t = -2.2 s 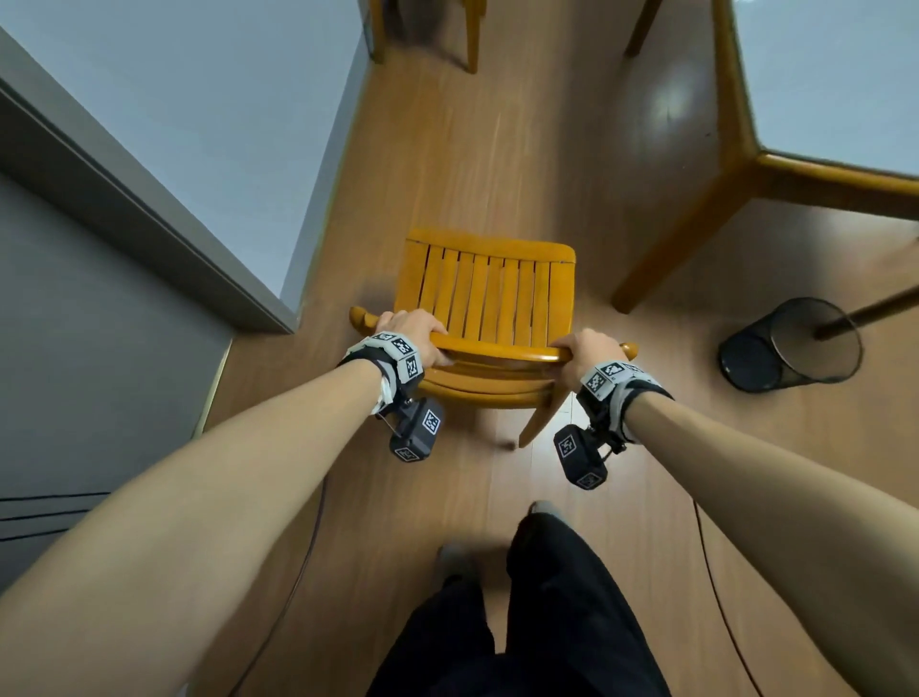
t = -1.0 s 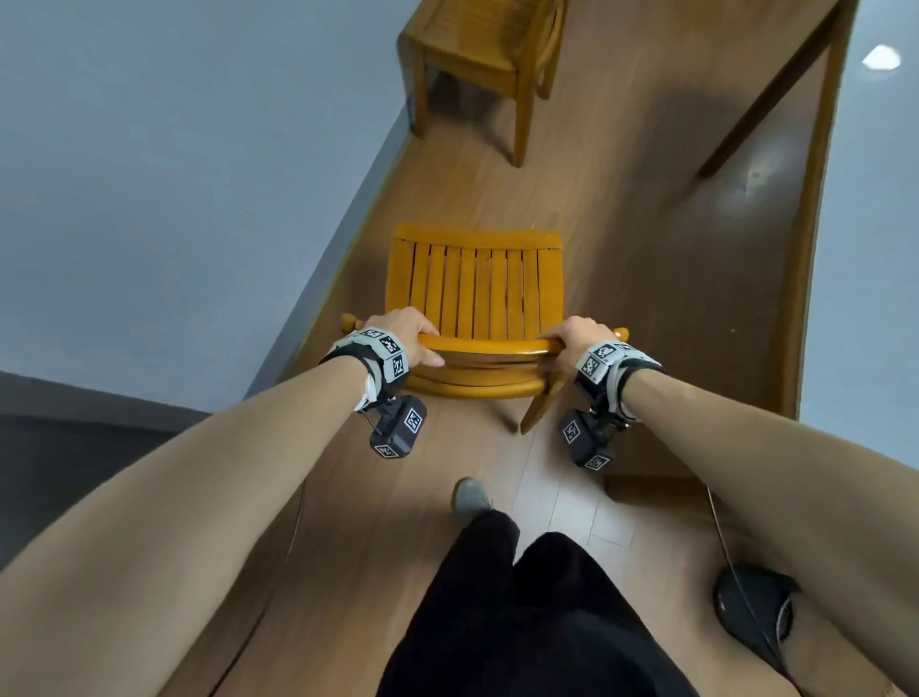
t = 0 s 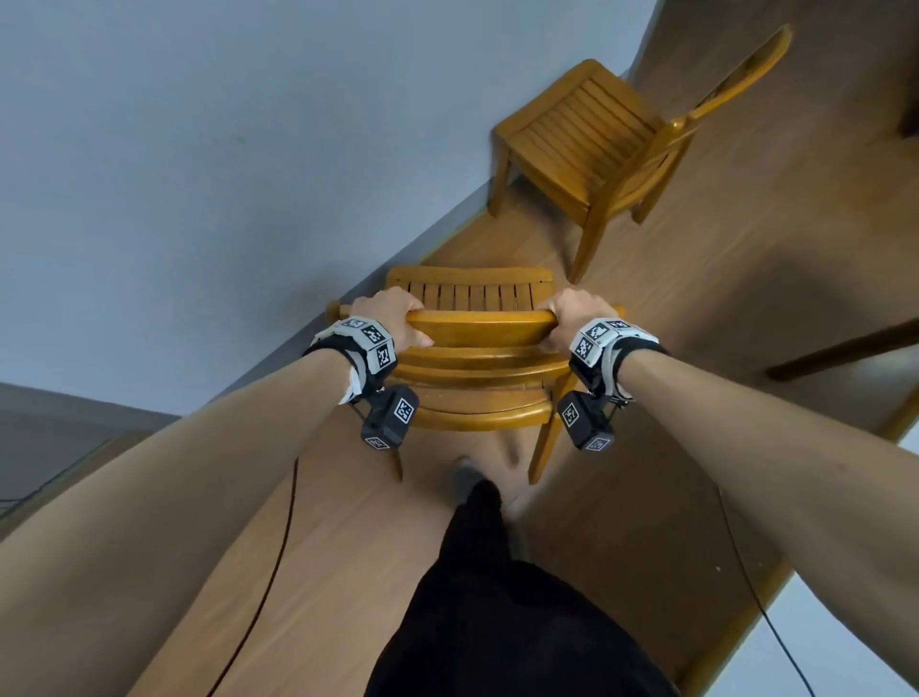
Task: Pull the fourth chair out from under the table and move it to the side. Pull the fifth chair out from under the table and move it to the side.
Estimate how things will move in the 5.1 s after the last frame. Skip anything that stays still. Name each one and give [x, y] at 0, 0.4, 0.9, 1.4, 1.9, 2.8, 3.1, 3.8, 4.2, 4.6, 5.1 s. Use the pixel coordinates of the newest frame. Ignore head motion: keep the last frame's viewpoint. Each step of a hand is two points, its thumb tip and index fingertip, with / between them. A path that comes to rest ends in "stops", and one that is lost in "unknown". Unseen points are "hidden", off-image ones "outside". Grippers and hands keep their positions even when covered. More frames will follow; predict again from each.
wooden slatted chair: [474, 342] [474, 346] [464, 324] [455, 276] [469, 241] [481, 246] [488, 261] [488, 261] hidden hidden hidden
left hand: [435, 337]/[421, 328] [441, 356]/[427, 348] [469, 378]/[463, 367] [453, 295]/[449, 290] [510, 238]/[503, 232] [555, 261]/[547, 256] [531, 236]/[504, 231] [151, 500]/[88, 511] outside outside unknown
right hand: [545, 346]/[538, 336] [550, 355]/[543, 351] [570, 334]/[542, 331] [546, 254]/[524, 254] [580, 177]/[562, 182] [616, 203]/[591, 200] [591, 227]/[562, 211] [243, 347]/[201, 324] outside outside outside

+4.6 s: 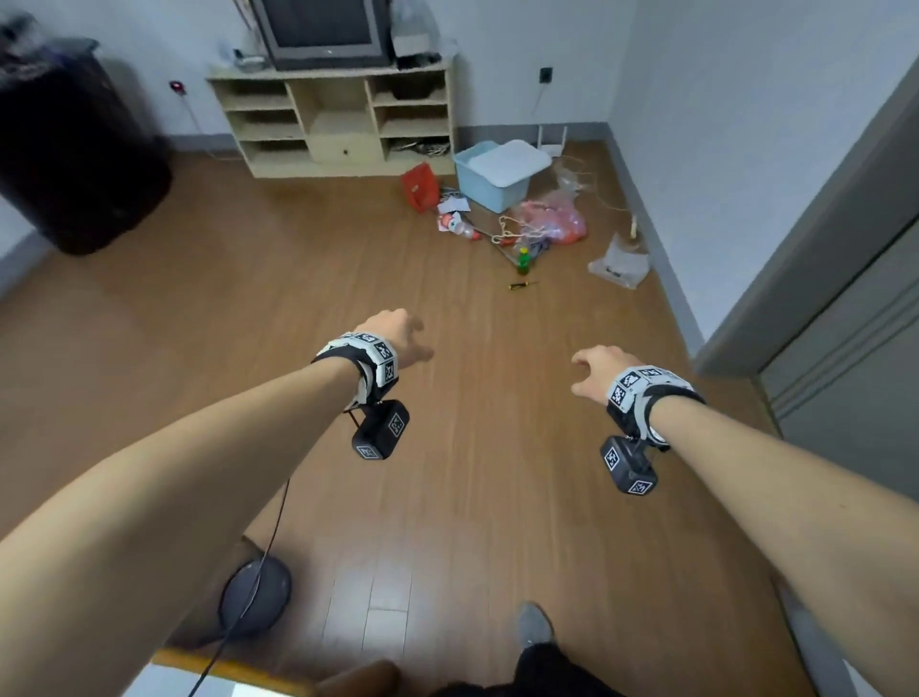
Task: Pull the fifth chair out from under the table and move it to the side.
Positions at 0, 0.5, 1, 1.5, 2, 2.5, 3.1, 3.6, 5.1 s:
left hand: [434, 352]/[421, 325] [187, 311]/[171, 304] [6, 295]/outside outside outside outside outside outside outside
right hand: [575, 387]/[572, 359] [289, 286]/[286, 273] [96, 255]/[88, 248] outside outside outside outside outside outside

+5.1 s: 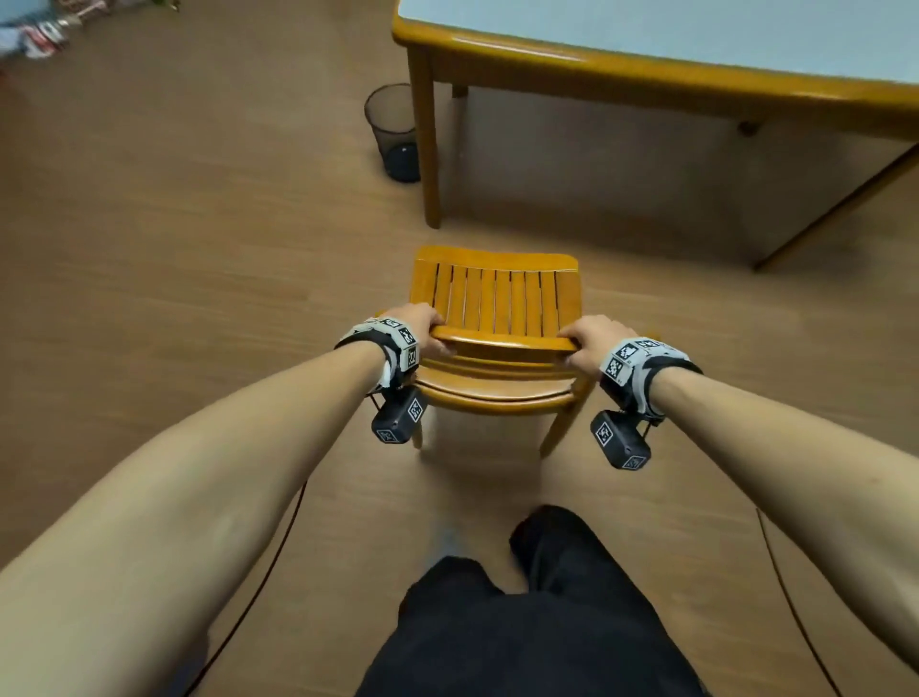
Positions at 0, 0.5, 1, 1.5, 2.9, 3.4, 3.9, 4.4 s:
wooden slatted chair: [497, 328] [494, 283] [400, 276] [307, 224] [260, 48] outside outside outside
left hand: [449, 352]/[442, 345] [483, 276]/[463, 268] [372, 283]/[359, 282] [239, 210]/[231, 211] outside outside outside outside
right hand: [558, 362]/[556, 360] [583, 254]/[576, 249] [458, 235]/[454, 232] [318, 167]/[314, 164] outside outside outside outside

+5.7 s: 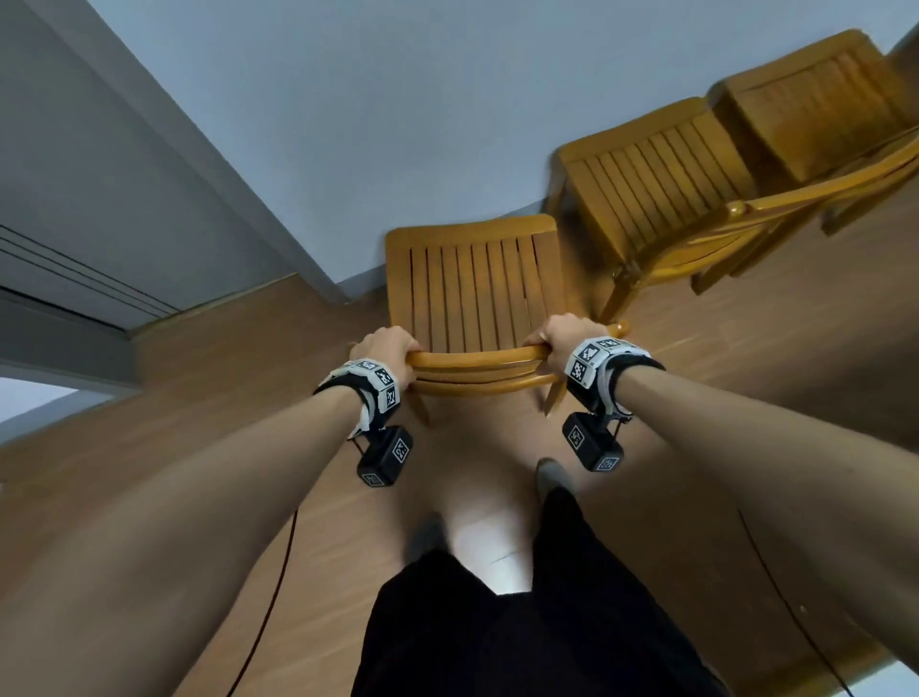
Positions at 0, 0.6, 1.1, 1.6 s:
wooden slatted chair: [477, 309] [524, 231] [524, 248] [509, 274]
left hand: [413, 366]/[425, 355] [483, 303]/[494, 299] [497, 332]/[514, 320] [505, 349]/[506, 325]
right hand: [542, 367]/[524, 351] [597, 266]/[576, 261] [614, 290]/[594, 281] [614, 367]/[620, 328]

